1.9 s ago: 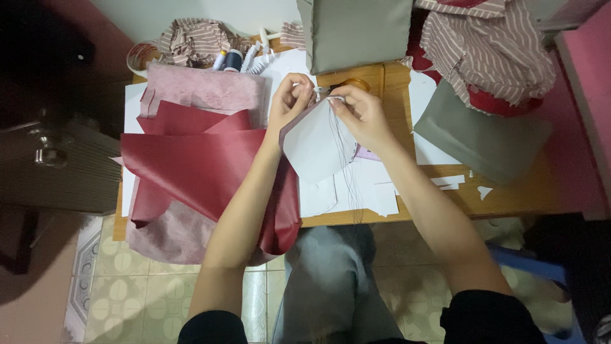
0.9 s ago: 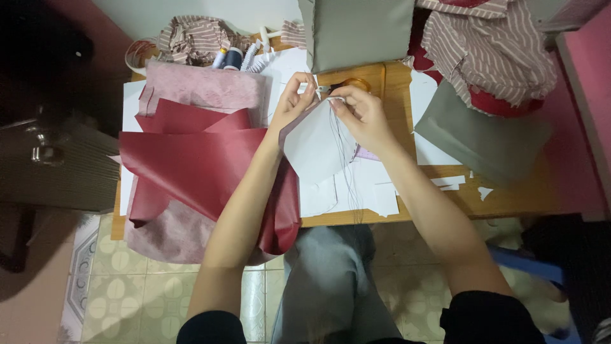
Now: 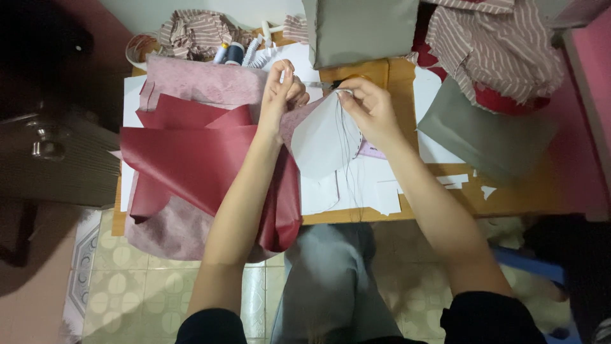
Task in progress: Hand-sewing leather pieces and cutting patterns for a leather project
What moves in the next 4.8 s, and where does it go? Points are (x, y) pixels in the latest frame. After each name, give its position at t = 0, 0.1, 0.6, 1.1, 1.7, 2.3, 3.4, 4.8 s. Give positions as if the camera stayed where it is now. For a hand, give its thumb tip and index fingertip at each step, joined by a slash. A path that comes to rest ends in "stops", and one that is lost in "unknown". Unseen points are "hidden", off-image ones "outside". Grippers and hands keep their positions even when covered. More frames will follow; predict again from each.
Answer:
leather piece with white paper pattern: (323, 135) (322, 136) (328, 127) (332, 125) (336, 120) (328, 124) (323, 125) (341, 118)
needle with dark thread: (345, 148) (344, 149) (354, 137) (358, 137) (361, 133) (347, 144) (330, 148) (358, 133)
left hand: (291, 70)/(290, 78) (289, 69)/(288, 76) (266, 63)/(265, 67) (249, 64)/(237, 65) (210, 59)/(213, 58) (274, 66)/(276, 69) (306, 82)/(309, 79) (193, 64)/(198, 66)
right hand: (340, 96)/(338, 90) (340, 96)/(339, 89) (351, 84)/(351, 79) (357, 81)/(355, 77) (363, 77)/(363, 73) (347, 94)/(344, 88) (329, 108)/(323, 105) (367, 78)/(365, 73)

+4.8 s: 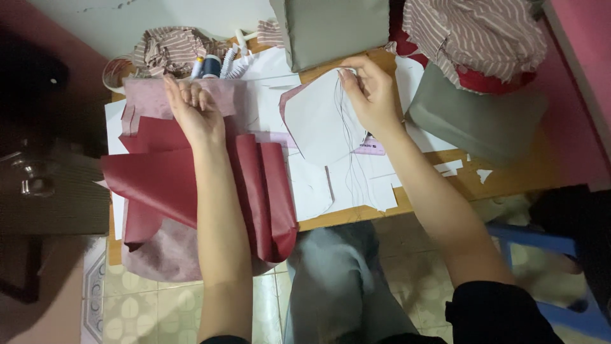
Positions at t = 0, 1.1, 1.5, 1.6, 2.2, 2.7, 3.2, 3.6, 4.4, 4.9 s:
leather piece with white paper pattern: (323, 117) (331, 107) (345, 95) (345, 95) (331, 96) (298, 104) (299, 115) (297, 111) (291, 111) (298, 111)
needle with dark thread: (345, 129) (358, 117) (371, 112) (372, 112) (359, 125) (344, 155) (346, 163) (335, 161) (329, 143) (269, 100)
left hand: (166, 80)/(173, 81) (149, 92)/(149, 86) (138, 98)/(149, 110) (133, 102)/(147, 114) (135, 94)/(135, 92) (261, 81)/(269, 79) (296, 93)/(298, 90) (294, 91)/(297, 88) (258, 77)/(255, 91) (218, 73)/(220, 67)
right hand: (343, 72)/(340, 68) (363, 59)/(364, 52) (379, 48)/(379, 42) (381, 47)/(380, 42) (355, 65)/(352, 62) (319, 101)/(311, 102) (307, 110)/(304, 112) (305, 112)/(304, 111) (313, 104)/(307, 108) (317, 100)/(312, 100)

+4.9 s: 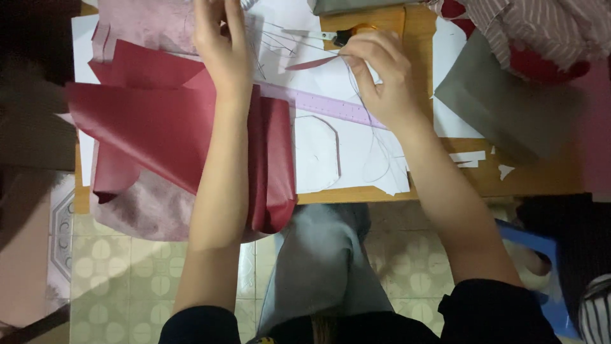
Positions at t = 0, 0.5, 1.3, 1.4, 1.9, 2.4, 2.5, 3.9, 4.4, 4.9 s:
leather piece with white paper pattern: (323, 65) (331, 71) (328, 57) (329, 60) (335, 70) (339, 67) (340, 67) (398, 26) (351, 54) (313, 62)
needle with dark thread: (286, 46) (284, 41) (335, 41) (338, 45) (345, 43) (346, 29) (346, 29) (260, 9) (280, 35) (214, 17)
left hand: outside outside outside outside outside outside/(134, 8) (121, 1)/(131, 9) (79, 37)/(89, 36) outside (302, 26)/(307, 26)
right hand: (348, 55)/(343, 54) (355, 49)/(348, 49) (351, 4)/(348, 1) (351, 11)/(348, 7) (359, 17)/(357, 13) (362, 17)/(364, 6) (361, 16)/(363, 5) outside (375, 1)/outside (328, 51)/(322, 52)

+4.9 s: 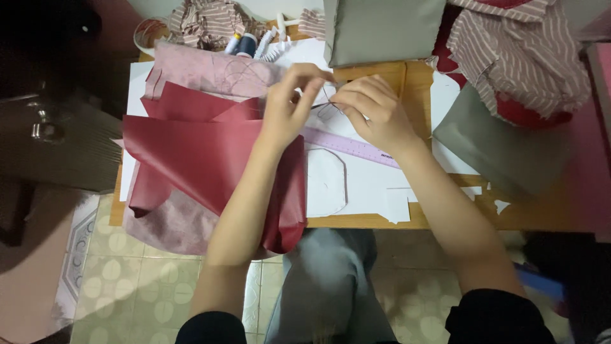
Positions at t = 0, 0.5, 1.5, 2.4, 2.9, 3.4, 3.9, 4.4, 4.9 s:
leather piece with white paper pattern: (327, 107) (323, 111) (317, 121) (329, 118) (331, 112) (334, 109) (333, 111) stops
needle with dark thread: (250, 73) (248, 76) (293, 91) (279, 86) (276, 83) (273, 78) (270, 80) (265, 81) (258, 78)
left hand: (319, 80)/(323, 80) (323, 84)/(323, 82) (282, 63)/(284, 63) (215, 48)/(219, 49) (207, 47)/(212, 50) (205, 48)/(210, 50) (204, 47)/(208, 50) (202, 49)/(205, 50) (193, 50)/(197, 52)
right hand: (339, 99)/(334, 99) (333, 102)/(329, 104) (326, 111)/(326, 114) (342, 99)/(339, 99) (349, 89)/(341, 90) (352, 82)/(346, 83) (351, 86)/(345, 87) (349, 91)/(343, 91) (348, 92)/(342, 93)

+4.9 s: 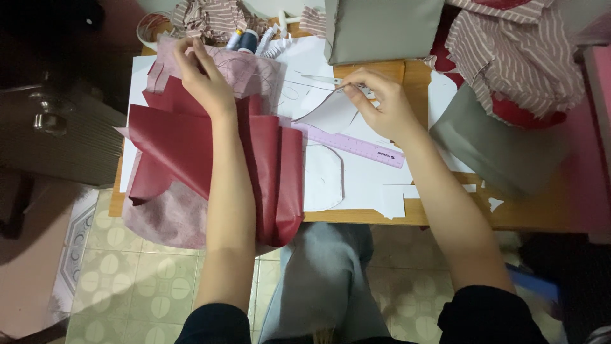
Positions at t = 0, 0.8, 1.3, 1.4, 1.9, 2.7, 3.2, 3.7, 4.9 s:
leather piece with white paper pattern: (332, 111) (328, 103) (321, 107) (319, 106) (322, 104) (339, 90) (340, 92) (342, 91) (347, 53)
needle with dark thread: (260, 73) (252, 70) (248, 70) (248, 69) (239, 68) (236, 67) (237, 68) (235, 70) (246, 74)
left hand: (196, 43)/(200, 46) (313, 69)/(313, 71) (318, 71)/(318, 71) (311, 67)/(311, 67) (285, 55)/(285, 55) (273, 49)/(275, 53) (284, 54)/(283, 55) (281, 51)/(280, 55) (319, 76)/(312, 82)
right hand: (347, 87)/(342, 89) (338, 91)/(330, 89) (331, 100)/(327, 100) (331, 99)/(327, 99) (337, 94)/(331, 92) (374, 59)/(370, 50) (381, 53)/(371, 48) (356, 67)/(363, 59) (355, 73)/(363, 58)

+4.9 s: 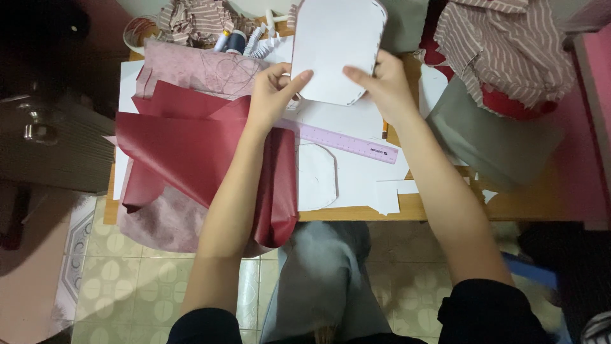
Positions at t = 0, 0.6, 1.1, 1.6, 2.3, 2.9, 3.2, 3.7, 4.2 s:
leather piece with white paper pattern: (336, 50) (337, 40) (337, 35) (328, 40) (277, 22) (326, 57) (326, 63) (324, 77) (308, 90)
left hand: (308, 74)/(302, 81) (319, 89)/(310, 60) (317, 86)/(313, 68) (302, 66)/(300, 58) (279, 65)/(288, 53) (290, 68)/(283, 83) (281, 63)/(280, 80) (289, 70)/(285, 88) (299, 79)/(290, 103)
right hand: (344, 69)/(352, 54) (338, 81)/(347, 62) (331, 90)/(335, 81) (347, 69)/(336, 77) (351, 60)/(340, 55) (376, 48)/(374, 28) (388, 48)/(368, 29) (367, 56)/(367, 38) (349, 71)/(345, 58)

